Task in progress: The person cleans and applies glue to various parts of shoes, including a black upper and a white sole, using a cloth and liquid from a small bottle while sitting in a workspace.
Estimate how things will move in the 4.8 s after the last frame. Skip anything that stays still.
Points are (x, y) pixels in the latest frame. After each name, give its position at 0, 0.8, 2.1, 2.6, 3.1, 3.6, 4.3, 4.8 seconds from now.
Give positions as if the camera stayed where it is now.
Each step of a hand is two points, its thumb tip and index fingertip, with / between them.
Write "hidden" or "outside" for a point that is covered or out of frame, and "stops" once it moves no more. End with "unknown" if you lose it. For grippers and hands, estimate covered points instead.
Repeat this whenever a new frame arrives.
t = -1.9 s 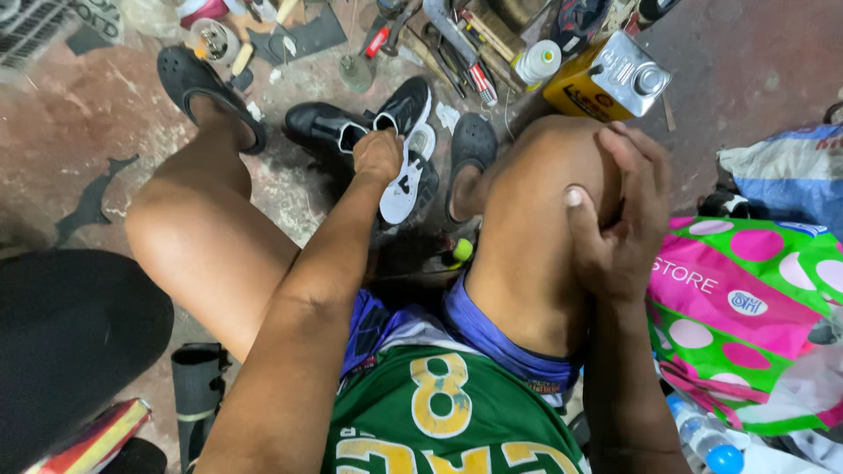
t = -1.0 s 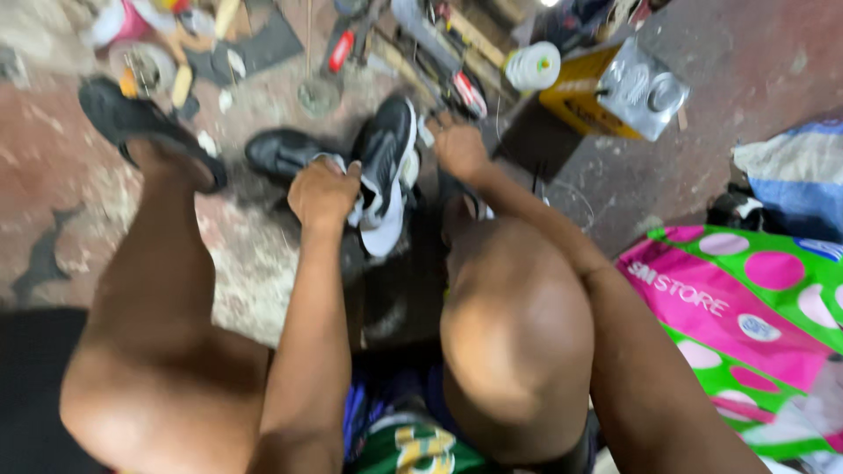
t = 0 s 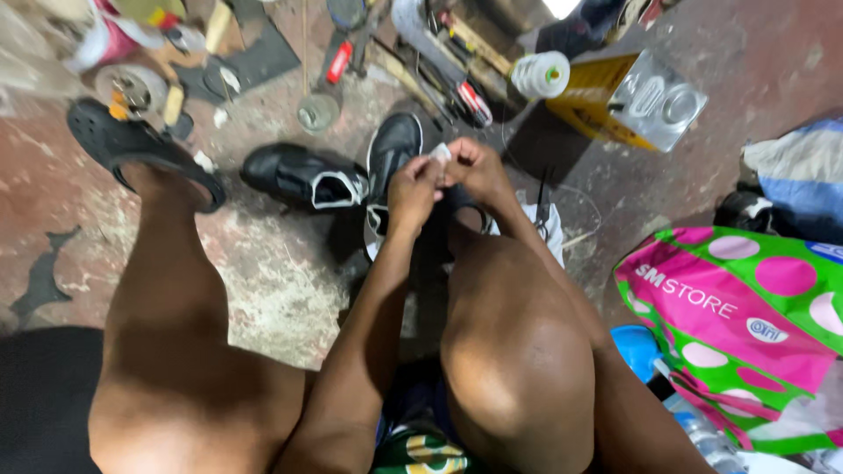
small white cloth: (440, 154) (440, 160) (431, 154) (441, 155) (437, 154) (443, 146) (372, 77) (351, 75)
small clear glass bottle: (317, 112) (317, 112) (317, 112) (317, 112) (317, 112) (317, 112) (344, 110) (351, 129)
left hand: (438, 161)/(441, 162) (431, 160)/(435, 156) (427, 160)/(418, 133) (433, 153)/(430, 148) (435, 157)/(422, 145) (308, 152)/(275, 156) (358, 128)/(324, 88) (370, 142)/(340, 120)
right hand: (444, 165)/(443, 163) (449, 167)/(444, 156) (438, 136)/(423, 142) (453, 141)/(446, 142) (444, 149)/(437, 147) (447, 143)/(441, 138) (377, 85)/(372, 67) (351, 70)/(347, 63)

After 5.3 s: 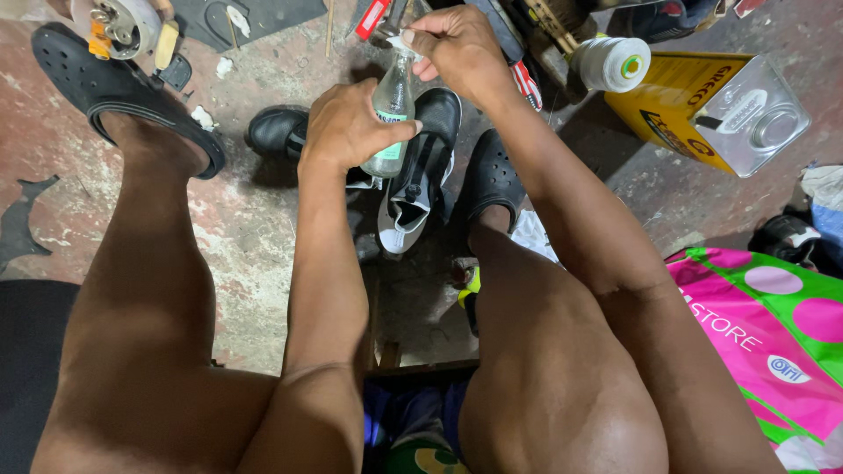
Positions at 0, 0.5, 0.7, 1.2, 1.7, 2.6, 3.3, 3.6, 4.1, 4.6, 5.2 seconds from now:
black sneaker with loose white sole: (421, 161) (421, 161) (421, 161) (421, 161) (421, 161) (579, 469) outside outside outside outside outside
small white cloth: (406, 42) (395, 43) (380, 45) (532, 66) (652, 215) outside hidden outside outside outside outside
small clear glass bottle: (390, 116) (384, 118) (381, 96) (334, 72) (368, 111) stops
left hand: (415, 131)/(386, 111) (411, 130)/(381, 109) (405, 123)/(367, 85) (360, 93)/(315, 48) (432, 152)/(406, 139) (547, 446)/(430, 299) outside outside outside outside outside
right hand: (407, 33)/(405, 38) (396, 39)/(395, 38) (386, 44)/(386, 40) (551, 66)/(533, 59) (670, 222)/(652, 211) outside unknown

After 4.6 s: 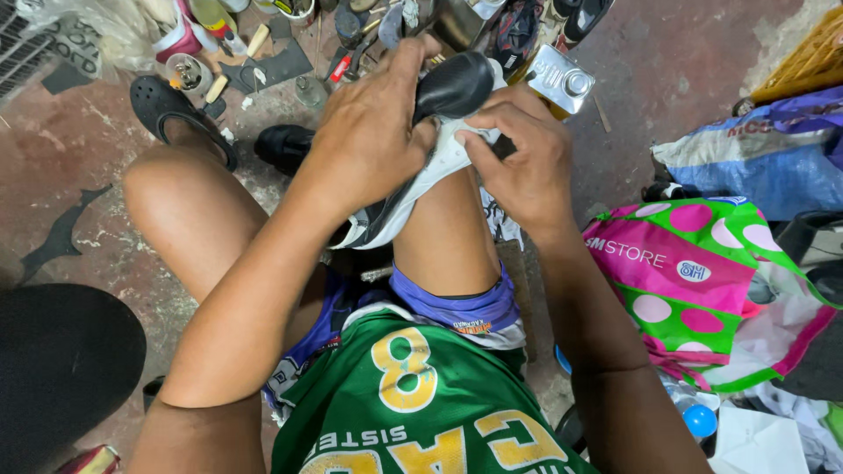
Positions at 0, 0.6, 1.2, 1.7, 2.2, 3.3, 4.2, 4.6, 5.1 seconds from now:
black sneaker with loose white sole: (432, 138) (375, 157) (375, 153) (356, 156) (353, 162) (346, 169) (356, 167) (341, 173) (331, 182)
small white cloth: (479, 132) (399, 158) (393, 164) (394, 158) (402, 146) (401, 147) (402, 145) (400, 153) (372, 169)
left hand: (425, 129)/(424, 47) (372, 156)/(355, 117) (370, 190)/(348, 135) (347, 167)/(337, 134) (341, 161)/(332, 139) (359, 148)/(340, 96) (371, 161)/(339, 105) (362, 146)/(331, 120) (348, 149)/(325, 127)
right hand: (467, 132)/(479, 118) (403, 163)/(401, 148) (390, 172)/(391, 155) (377, 172)/(381, 162) (383, 141)/(399, 136) (389, 147)/(385, 131) (383, 154)/(390, 142) (380, 160)/(383, 148) (376, 174)/(373, 166)

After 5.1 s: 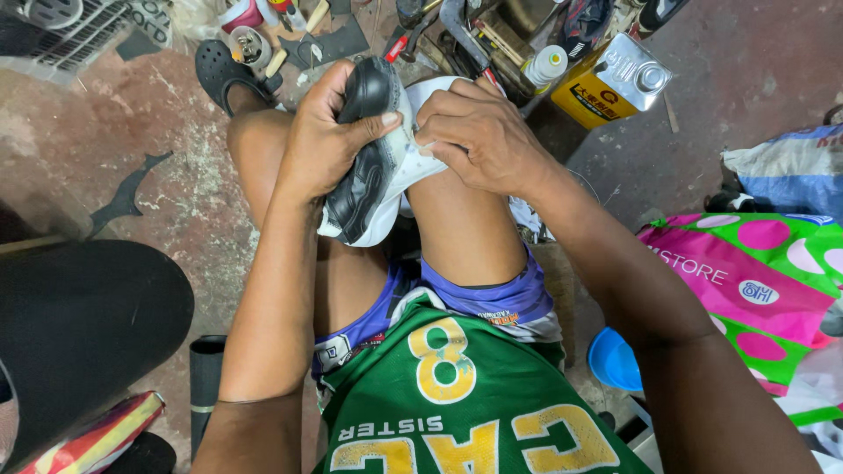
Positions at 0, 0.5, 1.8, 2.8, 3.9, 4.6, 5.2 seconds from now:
black sneaker with loose white sole: (375, 151) (373, 148) (406, 148) (383, 162) (365, 167) (387, 142) (361, 144)
small white cloth: (424, 145) (428, 134) (461, 138) (439, 145) (420, 157) (411, 162) (397, 165)
left hand: (400, 120)/(378, 94) (400, 117)/(375, 94) (409, 162)/(387, 90) (393, 167)/(381, 117) (378, 168)/(356, 115) (397, 225)/(329, 208) (366, 200)/(345, 188)
right hand: (428, 151)/(425, 141) (420, 140)/(427, 124) (444, 142)/(439, 110) (422, 156)/(424, 142) (408, 172)/(411, 161) (394, 159)/(401, 127) (390, 175)/(390, 167)

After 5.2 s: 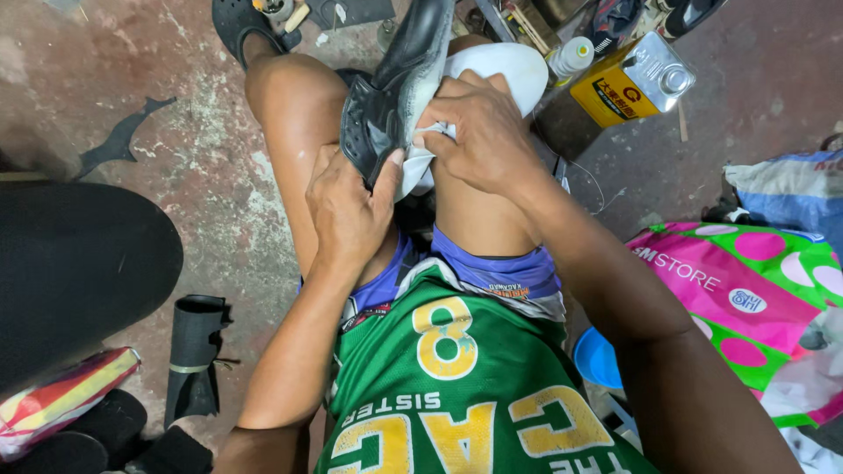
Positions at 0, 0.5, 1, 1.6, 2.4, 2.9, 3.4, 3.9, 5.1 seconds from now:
black sneaker with loose white sole: (402, 105) (453, 110) (474, 128) (527, 77) (597, 17) (613, 24) (583, 43) (585, 60) (556, 73)
small white cloth: (433, 132) (471, 149) (522, 147) (605, 143) (648, 146) (630, 103) (607, 113) (630, 98) (609, 58)
left hand: (400, 161)/(381, 147) (451, 175)/(386, 64) (408, 170)/(424, 106) (454, 156)/(442, 104) (607, 19)/(576, 4) (670, 32)/outside (625, 34)/outside (621, 42)/outside (592, 42)/outside
right hand: (425, 142)/(426, 134) (458, 152)/(450, 123) (531, 123)/(531, 100) (592, 117)/(609, 98) (623, 112)/(648, 94) (615, 105)/(632, 88) (601, 98)/(610, 85) (623, 83)/(634, 68) (600, 52)/(633, 42)

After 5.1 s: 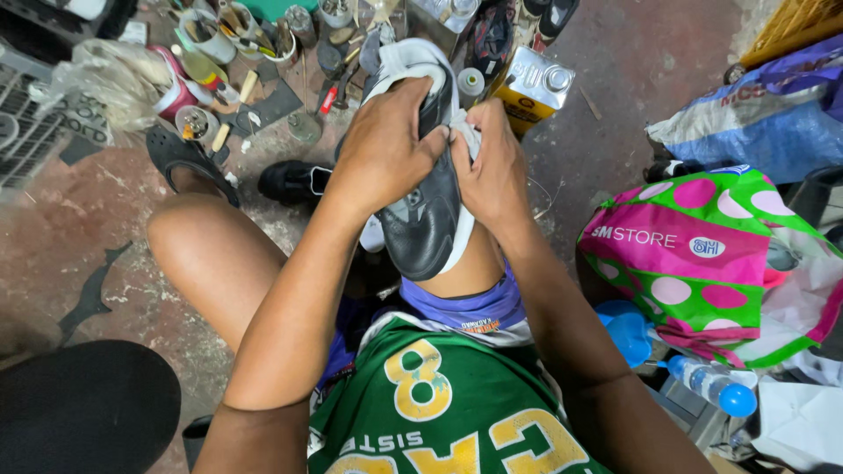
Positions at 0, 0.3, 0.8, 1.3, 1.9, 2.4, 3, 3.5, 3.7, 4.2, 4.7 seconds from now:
black sneaker with loose white sole: (429, 161) (426, 152) (428, 156) (424, 158) (418, 150) (437, 147) (442, 147) (469, 128) (492, 124) (456, 129) (458, 137)
small white cloth: (465, 133) (465, 125) (469, 134) (463, 131) (453, 122) (467, 108) (508, 109) (492, 188) (496, 183) (449, 179) (469, 185)
left hand: (443, 132)/(426, 79) (443, 129)/(426, 76) (441, 128)/(413, 85) (435, 132)/(415, 81) (421, 151)/(400, 107) (399, 225)/(423, 147) (433, 185)/(406, 151) (468, 120)/(440, 111) (491, 162)/(446, 130) (430, 164)/(415, 128) (433, 161)/(416, 140)
right hand: (456, 131)/(476, 116) (456, 120)/(465, 93) (456, 133)/(470, 106) (450, 134)/(463, 116) (439, 126)/(454, 102) (456, 115)/(461, 98) (500, 98)/(526, 102) (484, 197)/(476, 178) (469, 177)/(464, 165) (459, 174)/(457, 171) (454, 174)/(474, 180)

